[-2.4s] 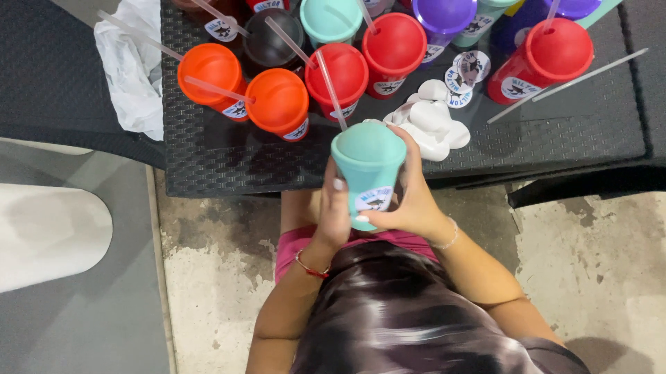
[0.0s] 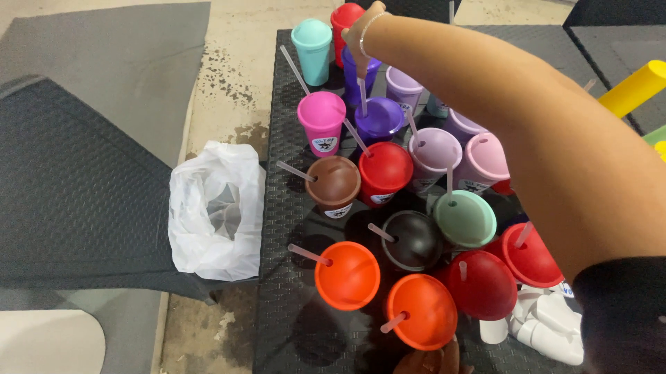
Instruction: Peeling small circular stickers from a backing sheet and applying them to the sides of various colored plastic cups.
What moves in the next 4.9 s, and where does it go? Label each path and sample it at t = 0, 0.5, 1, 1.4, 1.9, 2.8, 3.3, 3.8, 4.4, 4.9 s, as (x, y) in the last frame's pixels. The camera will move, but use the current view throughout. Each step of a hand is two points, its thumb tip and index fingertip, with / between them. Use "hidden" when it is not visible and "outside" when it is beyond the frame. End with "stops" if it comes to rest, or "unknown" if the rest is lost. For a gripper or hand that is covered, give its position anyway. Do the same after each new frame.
purple cup with lid: (360, 73) (366, 72) (650, 69) outside (437, 334) (466, 338) (469, 340) (467, 340) (472, 344) (470, 350)
right hand: (359, 85)/(350, 34) (377, 89)/(353, 42) (634, 148)/(634, 39) outside outside outside (586, 371)/(581, 369) outside/(560, 354) outside outside

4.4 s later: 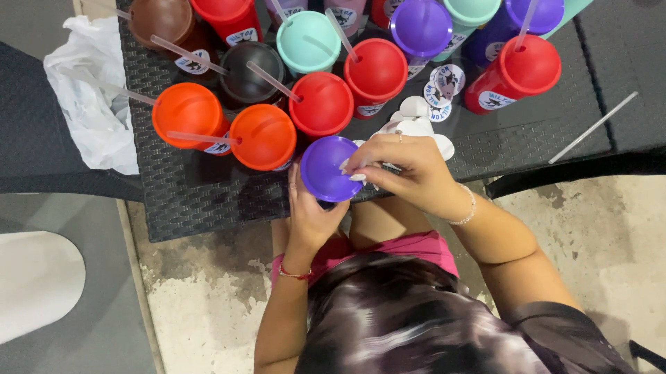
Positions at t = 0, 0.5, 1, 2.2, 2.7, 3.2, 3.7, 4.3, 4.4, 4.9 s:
clear plastic straw: (351, 168) (321, 195) (296, 192) (304, 181) stops
round Milton logo sticker: hidden hidden (440, 94) (388, 191) (413, 229) (415, 248) (422, 252) stops
left hand: (355, 193)/(305, 159) (355, 199)/(290, 159) (346, 188)/(293, 166) (387, 217)/(387, 185) (402, 220)/(403, 219) (412, 230)/(414, 232) (420, 234)/(420, 241) (419, 239)/(421, 238) (418, 239)/(420, 239) (418, 236)/(414, 239)
right hand: (351, 170)/(351, 170) (371, 197)/(378, 162) (438, 109)/(439, 94) (426, 236)/(399, 209) (417, 221)/(413, 220) (421, 230)/(413, 233) (430, 229)/(423, 238) (425, 234)/(420, 241) stops

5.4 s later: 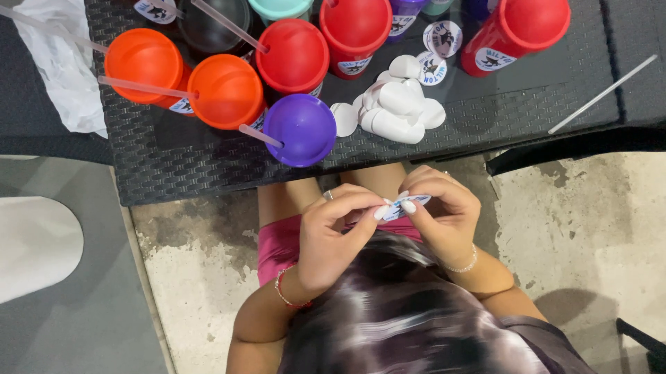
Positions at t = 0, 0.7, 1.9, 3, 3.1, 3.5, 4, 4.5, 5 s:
round Milton logo sticker: (403, 207) (406, 208) (405, 206) (403, 197) (400, 199) (390, 208) (388, 211) (390, 214) (393, 218)
left hand: (382, 207)/(385, 205) (387, 212)/(391, 209) (388, 210)/(393, 206) (381, 194)/(384, 194) (382, 192)/(383, 193) (384, 190)/(385, 194) (384, 192)/(386, 196) (388, 192)/(390, 198) (389, 198)/(393, 205)

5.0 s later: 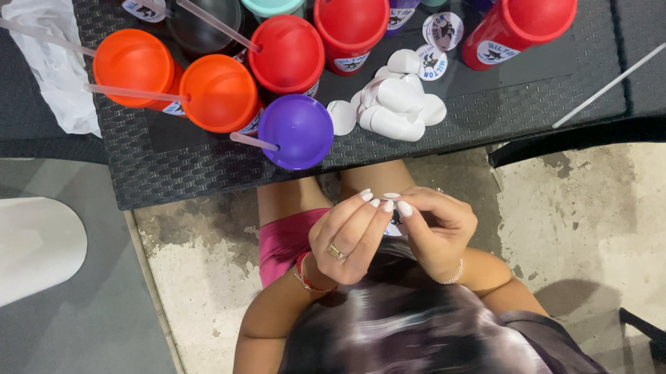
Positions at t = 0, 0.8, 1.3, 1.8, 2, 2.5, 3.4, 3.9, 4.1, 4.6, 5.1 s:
round Milton logo sticker: (393, 220) (394, 220) (393, 218) (394, 218) (395, 218) (395, 218) (396, 218) (398, 219) (397, 222) (399, 228) (385, 209)
left hand: (390, 201)/(393, 208) (392, 203)/(392, 209) (394, 213)/(393, 216) (393, 213)/(393, 214) (394, 218)/(396, 217) (392, 219)/(394, 217) (398, 219)/(399, 220) (396, 221)/(398, 218) (393, 221)/(394, 220) (389, 208)/(387, 219) (385, 194)/(380, 207)
right hand: (399, 203)/(394, 202) (401, 208)/(394, 203) (401, 213)/(395, 208) (403, 218)/(396, 211) (404, 219)/(398, 214) (404, 220)/(398, 215) (405, 221)/(399, 215) (407, 221)/(400, 216) (407, 222)/(402, 216) (417, 209)/(399, 209) (391, 207)/(387, 195)

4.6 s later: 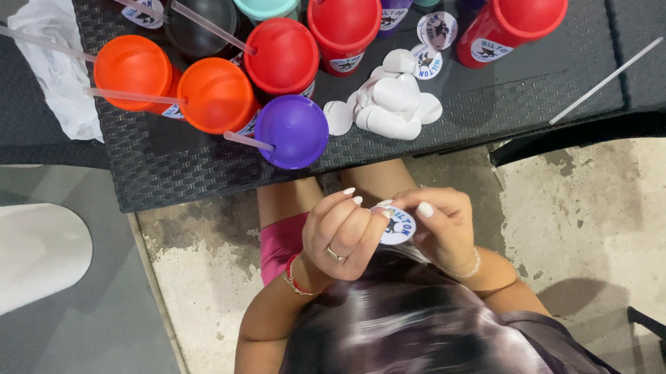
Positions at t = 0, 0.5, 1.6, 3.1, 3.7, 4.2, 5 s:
purple cup with lid: (291, 132) (291, 132) (291, 132) (324, 157) (328, 168) (326, 175) (333, 174)
clear plastic straw: (249, 141) (249, 141) (249, 141) (264, 78) (273, 86) (271, 90) (293, 89)
round Milton logo sticker: (394, 225) (380, 206) (383, 191) (345, 199) (341, 198) (347, 196) (352, 198)
left hand: (383, 204)/(382, 215) (378, 191)/(375, 204) (381, 186)/(384, 197) (326, 183)/(305, 147) (321, 189)/(308, 148) (317, 187)/(308, 154) (315, 185)/(305, 148)
right hand: (412, 206)/(395, 207) (387, 205)/(383, 193) (390, 188)/(382, 187) (352, 195)/(362, 201) (348, 196)/(358, 199) (343, 197)/(369, 159) (359, 182)/(356, 136)

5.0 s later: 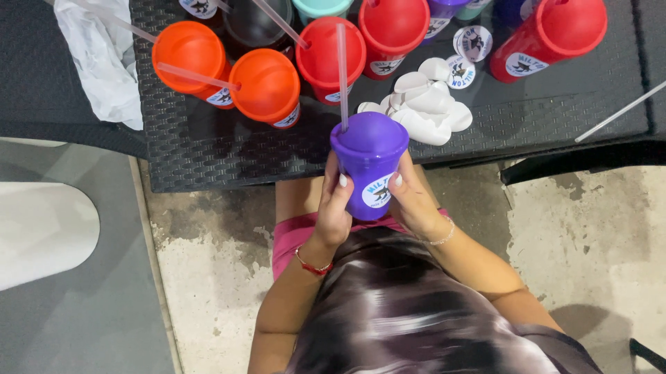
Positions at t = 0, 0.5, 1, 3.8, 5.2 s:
purple cup with lid: (369, 163) (380, 173) outside outside hidden
clear plastic straw: (342, 77) (359, 79) hidden hidden hidden
left hand: (345, 176)/(337, 140) (344, 183)/(351, 149) (343, 146)/(335, 118) outside (340, 149)/(308, 116)
right hand: (391, 175)/(390, 131) (414, 179)/(407, 129) outside (579, 192)/(577, 149) (477, 56)/(483, 19)

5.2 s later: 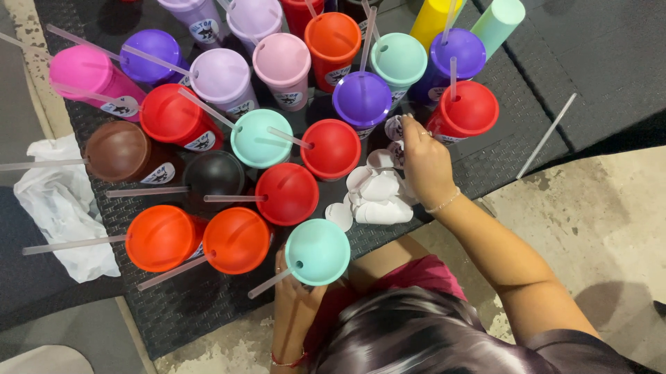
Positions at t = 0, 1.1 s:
round Milton logo sticker: (398, 154) (405, 303)
left hand: (325, 261)/(288, 244) (365, 298)/(315, 318)
right hand: (414, 144)/(407, 119) (401, 305)/(412, 296)

